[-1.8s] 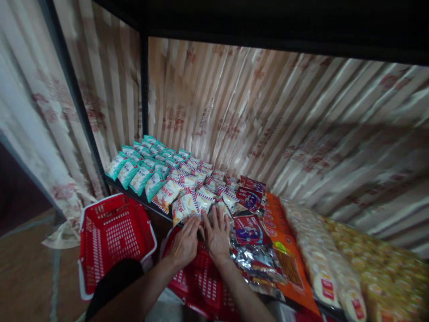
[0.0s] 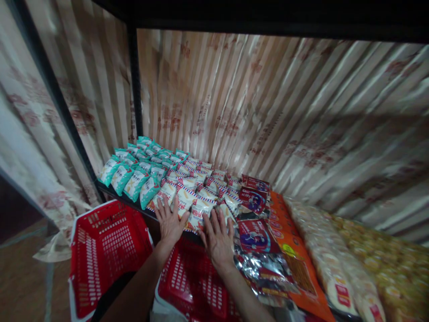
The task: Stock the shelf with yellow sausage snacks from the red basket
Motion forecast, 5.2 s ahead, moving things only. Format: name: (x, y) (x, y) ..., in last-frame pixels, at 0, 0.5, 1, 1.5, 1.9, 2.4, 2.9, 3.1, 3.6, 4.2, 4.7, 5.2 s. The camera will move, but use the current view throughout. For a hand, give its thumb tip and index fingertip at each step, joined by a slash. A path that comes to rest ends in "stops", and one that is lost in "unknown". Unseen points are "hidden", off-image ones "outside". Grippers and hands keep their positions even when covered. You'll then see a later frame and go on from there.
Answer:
purple and red foil snack packet: (255, 238) (255, 238) (255, 238) (255, 238) (255, 238) (255, 238) (255, 238) (255, 238) (254, 233) (254, 216) (259, 199) (274, 193)
white snack bag with striped edges: (227, 217) (227, 217) (227, 217) (221, 219) (219, 221) (220, 219) (218, 219) (218, 220) (225, 226) stops
left hand: (185, 212)/(176, 197) (184, 208)/(179, 195) (186, 212)/(179, 198) (200, 224)/(196, 206) (201, 225)/(196, 206) (201, 224)/(196, 206) (201, 225)/(196, 207) (205, 226)/(200, 209) (207, 227)/(201, 208) unknown
right hand: (203, 229)/(204, 215) (204, 227)/(205, 213) (206, 229)/(206, 214) (224, 235)/(221, 218) (231, 223)/(226, 216) (230, 217)/(230, 213) (228, 219)/(225, 213) (228, 220)/(223, 213) (258, 232)/(270, 223) (270, 217)/(274, 206) (274, 192)/(276, 185) (296, 187)/(295, 183)

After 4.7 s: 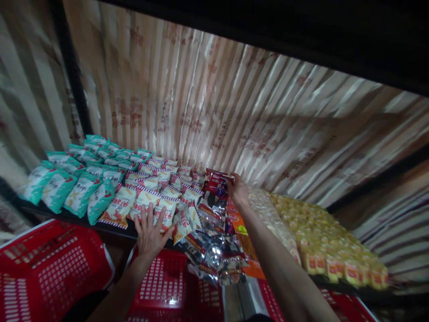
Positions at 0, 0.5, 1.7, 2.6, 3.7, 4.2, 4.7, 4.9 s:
purple and red foil snack packet: (217, 190) (229, 182) (248, 186) (225, 179) (218, 182) (218, 177) stops
right hand: (228, 181)/(230, 175) (244, 174)/(243, 171) (260, 178)/(262, 178) (236, 174)/(236, 171) (228, 181)/(228, 170) (218, 195)/(213, 186) (175, 237)/(172, 222) (178, 236)/(172, 222)

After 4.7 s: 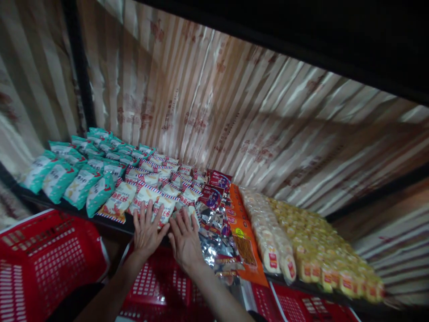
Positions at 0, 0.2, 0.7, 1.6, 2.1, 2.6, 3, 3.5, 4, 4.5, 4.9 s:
left hand: (165, 222)/(162, 205) (164, 221)/(162, 206) (171, 222)/(171, 208) (227, 215)/(218, 200) (222, 206)/(215, 194) (223, 205)/(216, 196) (223, 206)/(215, 196) (222, 204)/(214, 196) (227, 210)/(220, 195) (206, 267)/(217, 257) (175, 253)/(186, 244)
right hand: (172, 235)/(170, 220) (175, 235)/(170, 220) (204, 226)/(198, 209) (219, 194)/(212, 179) (217, 184)/(212, 182) (213, 185)/(211, 181) (207, 186)/(209, 178) (208, 184)/(210, 176) (221, 182)/(218, 177) (209, 227)/(203, 217) (197, 233)/(199, 221)

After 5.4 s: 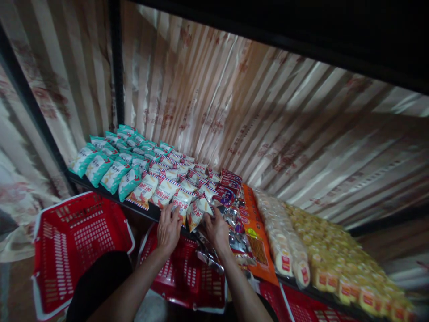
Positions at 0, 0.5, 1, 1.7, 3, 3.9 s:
left hand: (178, 219)/(179, 207) (180, 214)/(172, 198) (180, 211)/(172, 195) (179, 211)/(173, 195) (180, 211)/(172, 196) (176, 209)/(170, 195)
right hand: (208, 214)/(211, 206) (207, 208)/(208, 200) (206, 204)/(206, 198) (208, 204)/(208, 198) (194, 217)/(196, 203) (194, 222)/(195, 206)

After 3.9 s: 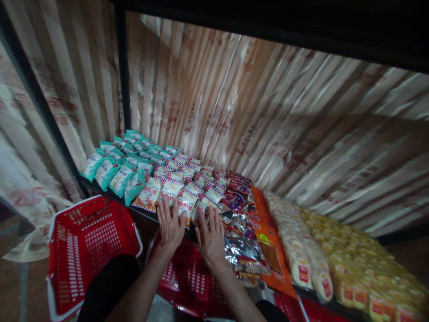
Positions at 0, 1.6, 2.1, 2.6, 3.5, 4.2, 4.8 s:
left hand: (182, 213)/(176, 199) (141, 316)/(156, 288) unknown
right hand: (200, 228)/(201, 211) outside/(138, 298) unknown

